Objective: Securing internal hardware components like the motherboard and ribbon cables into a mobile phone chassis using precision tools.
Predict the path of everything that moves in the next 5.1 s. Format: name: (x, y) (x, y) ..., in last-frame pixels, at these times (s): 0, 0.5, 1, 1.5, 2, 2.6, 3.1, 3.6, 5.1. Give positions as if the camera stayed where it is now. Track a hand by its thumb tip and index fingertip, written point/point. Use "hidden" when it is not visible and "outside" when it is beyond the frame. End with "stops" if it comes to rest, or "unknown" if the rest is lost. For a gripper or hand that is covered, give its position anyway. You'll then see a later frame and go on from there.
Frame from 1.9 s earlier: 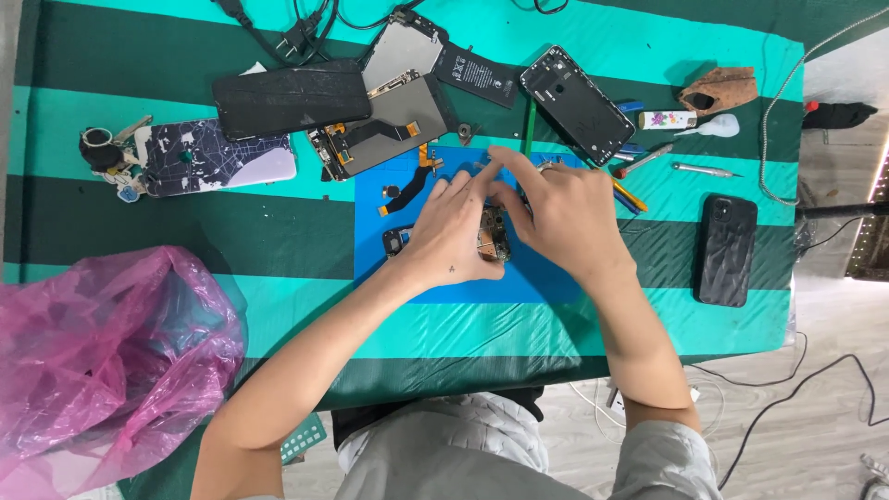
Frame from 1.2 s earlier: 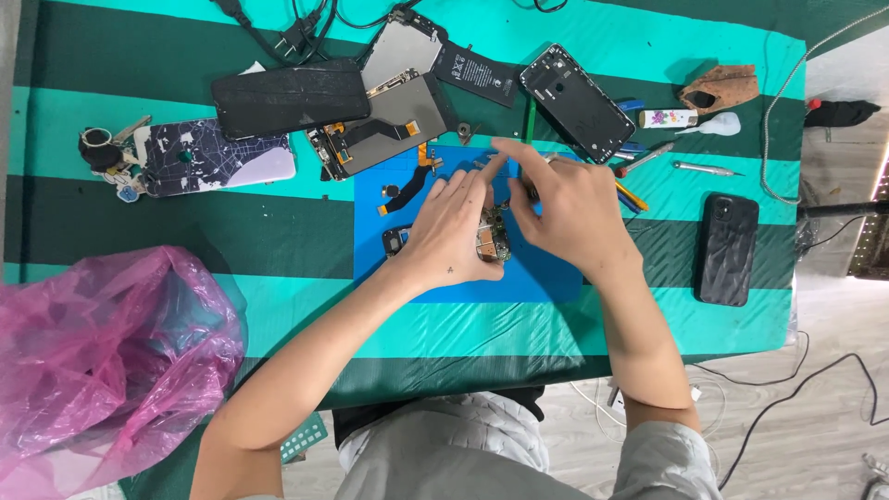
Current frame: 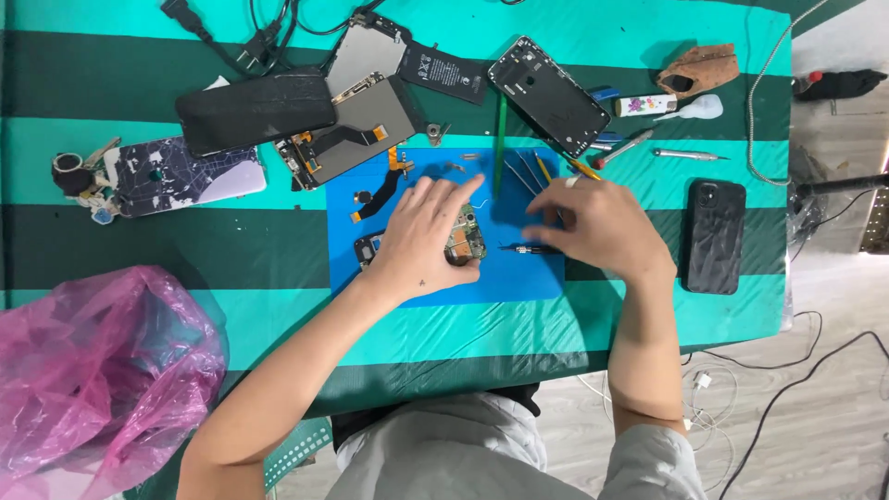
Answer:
metal tweezers with dark grip: (532, 185) (544, 190) (521, 218) (516, 215) (517, 215) (517, 216) (516, 216) (516, 215) (517, 209)
left hand: (469, 262)/(481, 177) (473, 256)/(459, 208) (459, 267)/(460, 212) (463, 269)/(460, 214) (465, 270)/(463, 214) (464, 272)/(465, 218) (462, 272)/(466, 217) (462, 268)/(465, 214) (444, 263)/(453, 187)
right hand: (532, 234)/(532, 213) (544, 201)/(539, 178) (493, 216)/(480, 207) (490, 219)/(487, 215) (485, 220)/(483, 213) (484, 221)/(489, 214) (482, 221)/(485, 214) (480, 219)/(483, 212) (475, 212)/(479, 205)

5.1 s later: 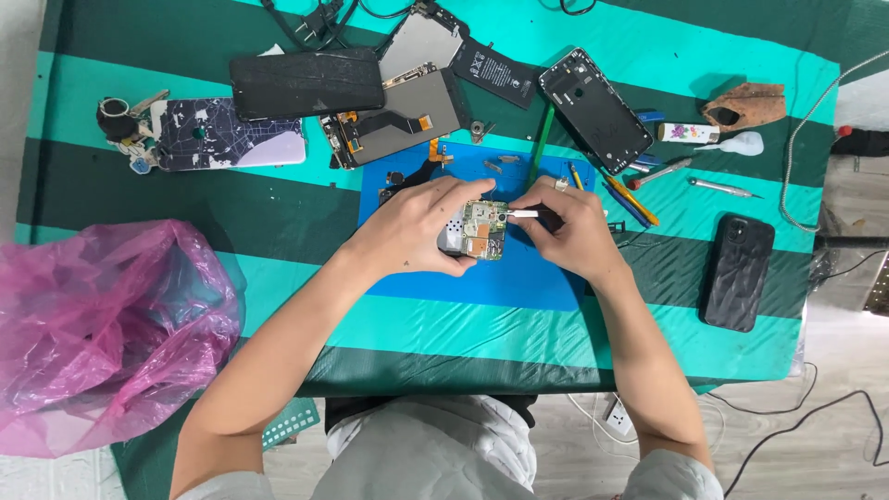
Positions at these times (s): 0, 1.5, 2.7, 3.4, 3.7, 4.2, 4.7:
metal tweezers with dark grip: (550, 217) (564, 215) (536, 263) (533, 262) (534, 262) (576, 227) (597, 191)
right hand: (506, 214)/(511, 208) (542, 216)/(530, 207) (505, 262)/(509, 265) (501, 265)/(504, 263) (502, 262)/(503, 265) (541, 227)/(546, 225) (574, 178)/(570, 179)

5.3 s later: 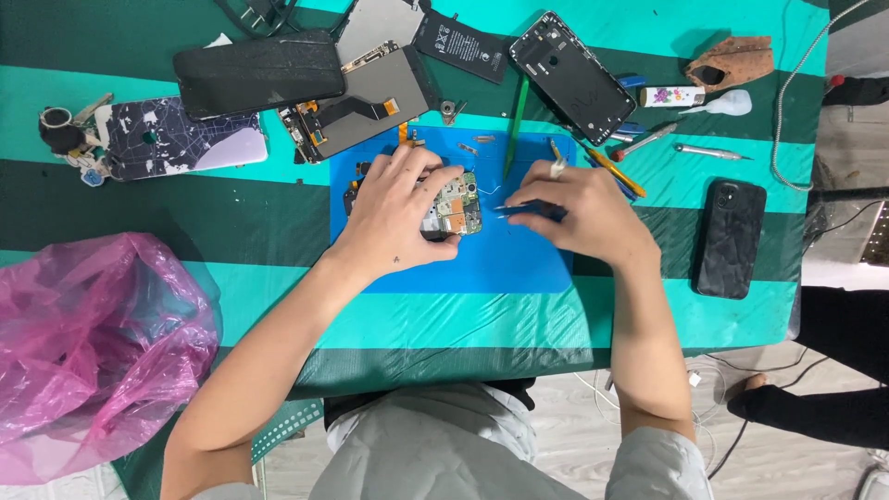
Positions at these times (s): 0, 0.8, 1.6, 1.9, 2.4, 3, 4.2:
open phone chassis with motherboard: (414, 201) (407, 213) stops
metal tweezers with dark grip: (543, 210) (523, 223) (520, 215) (518, 212) (523, 223) stops
right hand: (507, 215)/(506, 207) (496, 226)/(491, 219) (490, 215)/(486, 212) (486, 211)/(483, 209) (493, 234)/(494, 230) stops

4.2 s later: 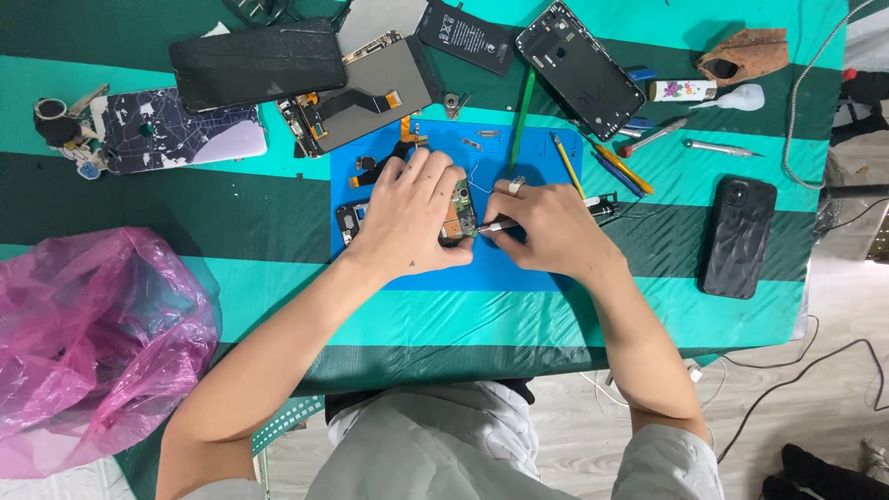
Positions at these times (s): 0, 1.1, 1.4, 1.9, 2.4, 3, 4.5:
open phone chassis with motherboard: (407, 215) (406, 216) (407, 217) (403, 216) (398, 218) (414, 249) (417, 206)
metal tweezers with dark grip: (526, 219) (525, 227) (526, 225) (526, 229) (520, 230) (513, 172) (541, 207)
left hand: (464, 240)/(459, 181) (460, 244)/(461, 183) (459, 247)/(461, 184) (459, 243)/(457, 181) (451, 246)/(458, 183) (470, 224)/(442, 184) (463, 227)/(470, 198)
right hand: (492, 233)/(495, 228) (490, 237)/(493, 236) (490, 239)/(490, 233) (489, 234)/(481, 233) (491, 240)/(483, 243) (493, 193)/(476, 196) (504, 210)/(518, 185)

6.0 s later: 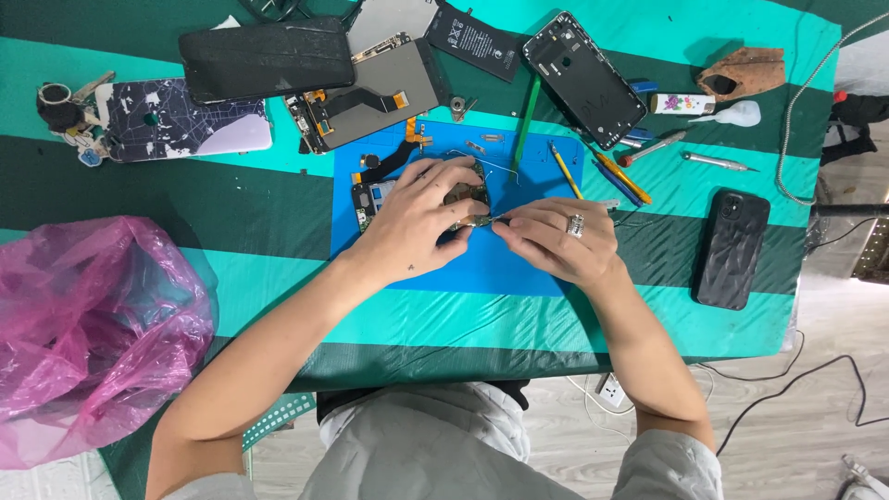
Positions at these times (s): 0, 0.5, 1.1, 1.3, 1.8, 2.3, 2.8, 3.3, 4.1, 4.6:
open phone chassis with motherboard: (421, 199) (421, 199) (422, 200) (420, 199) (421, 201) (421, 204) (419, 225) (432, 231) stops
metal tweezers with dark grip: (551, 212) (553, 214) (554, 216) (554, 213) (552, 215) (546, 216) (545, 209) (545, 203) (538, 199) (536, 196)
green plastic pry stick: (526, 122) (526, 122) (526, 122) (526, 122) (526, 122) (526, 122) (526, 122) (527, 123) (519, 105) (519, 105)
left hand: (465, 226)/(473, 217) (466, 226)/(474, 219) (465, 224)/(470, 217) (467, 224)/(472, 217) (465, 225)/(474, 216) (471, 229)/(479, 212) (462, 214)/(460, 205) (510, 187)/(530, 198) (522, 191)/(504, 197) (533, 200)/(530, 199)
right hand: (499, 219)/(512, 226) (499, 233)/(503, 231) (501, 224)/(486, 232) (504, 225)/(490, 226) (506, 221)/(493, 213) (496, 213)/(497, 214) (497, 217)/(485, 194) (485, 218)/(480, 207) (486, 216)/(486, 212) (480, 220)/(483, 199)

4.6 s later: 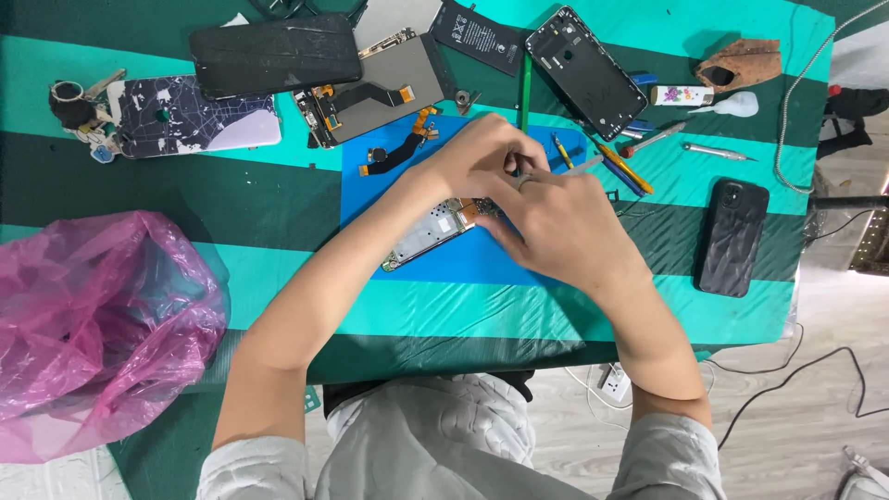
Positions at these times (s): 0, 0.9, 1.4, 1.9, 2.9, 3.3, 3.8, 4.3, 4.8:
open phone chassis with motherboard: (444, 217) (439, 217) (436, 216) (433, 217) (434, 216) (433, 215) (432, 221) (425, 219) (428, 214)
left hand: (540, 190)/(537, 189) (531, 188)/(517, 194) (533, 204)/(532, 196) (538, 200)/(514, 192) (528, 187)/(514, 194) (529, 180)/(514, 191) (509, 167)/(504, 171) (482, 219)/(478, 174) (476, 215)/(479, 175)
right hand: (488, 210)/(491, 189) (495, 215)/(467, 191) (503, 218)/(467, 201) (496, 209)/(484, 193) (496, 209)/(474, 166) (512, 194)/(481, 158) (504, 192)/(480, 158) (506, 198)/(481, 162) (500, 216)/(463, 165)

